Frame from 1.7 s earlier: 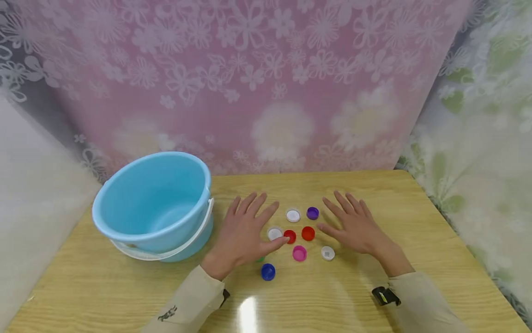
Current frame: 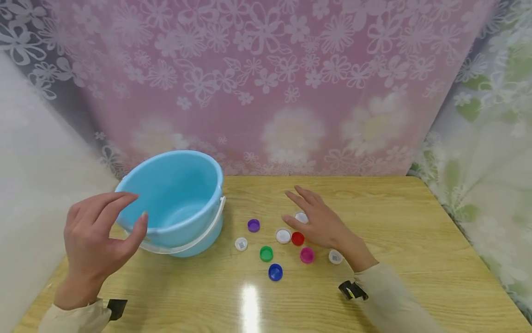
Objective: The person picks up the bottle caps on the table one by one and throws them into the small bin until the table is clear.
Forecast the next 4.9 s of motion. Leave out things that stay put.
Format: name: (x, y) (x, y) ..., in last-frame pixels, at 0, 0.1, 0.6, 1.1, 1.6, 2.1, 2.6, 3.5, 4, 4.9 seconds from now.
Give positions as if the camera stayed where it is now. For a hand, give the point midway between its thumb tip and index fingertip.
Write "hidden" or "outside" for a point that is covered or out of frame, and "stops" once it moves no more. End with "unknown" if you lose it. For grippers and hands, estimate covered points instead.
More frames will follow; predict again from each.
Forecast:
left hand: (145, 206) (143, 205) (143, 212) (150, 221) (151, 222) (153, 227) (157, 229) (161, 234) stops
right hand: (291, 205) (288, 204) (276, 204) (268, 209) (254, 212) (250, 215) unknown

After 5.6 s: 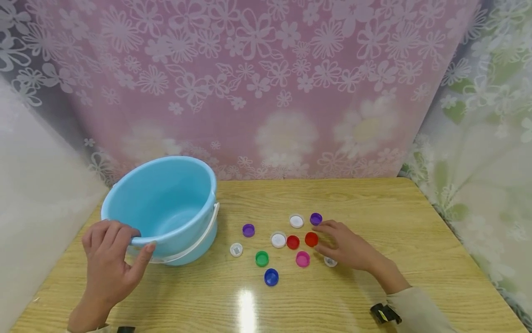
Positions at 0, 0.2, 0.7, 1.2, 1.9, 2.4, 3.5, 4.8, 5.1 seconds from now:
red bottle cap: (312, 239) (312, 239) (312, 239) (312, 239) (308, 233) (300, 214) (260, 171) (184, 188) (187, 193)
right hand: (319, 238) (316, 239) (314, 239) (315, 241) (311, 235) (304, 215) (265, 173) (190, 190) (191, 193)

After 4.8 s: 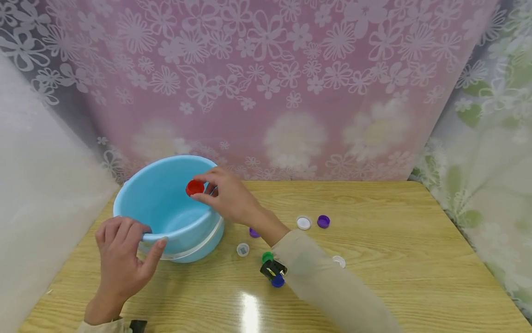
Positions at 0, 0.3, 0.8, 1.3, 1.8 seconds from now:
red bottle cap: (194, 188) (197, 192) (197, 193) (196, 193) (203, 214)

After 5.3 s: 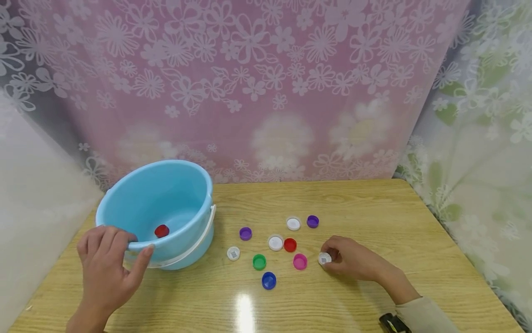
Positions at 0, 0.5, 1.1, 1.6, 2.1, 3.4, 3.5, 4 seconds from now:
white bottle cap with printed code: (324, 258) (310, 242) (299, 209) (293, 193) (273, 180) (192, 189) (189, 189) (184, 192)
right hand: (328, 259) (313, 243) (303, 209) (298, 194) (278, 181) (200, 190) (196, 190) (189, 193)

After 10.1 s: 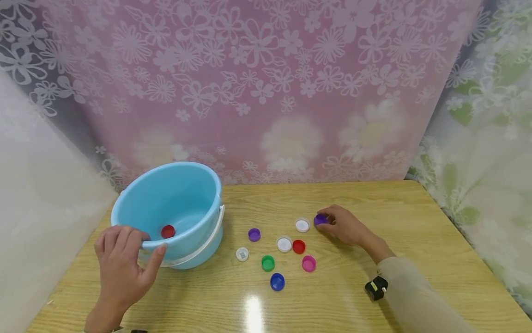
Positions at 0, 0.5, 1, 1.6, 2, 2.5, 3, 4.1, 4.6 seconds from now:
purple bottle cap: (321, 219) (313, 205) (295, 193) (257, 182) (220, 191) (184, 209) (179, 214) (180, 215) (185, 216)
right hand: (323, 220) (316, 206) (298, 193) (260, 184) (225, 191) (190, 211) (185, 216) stops

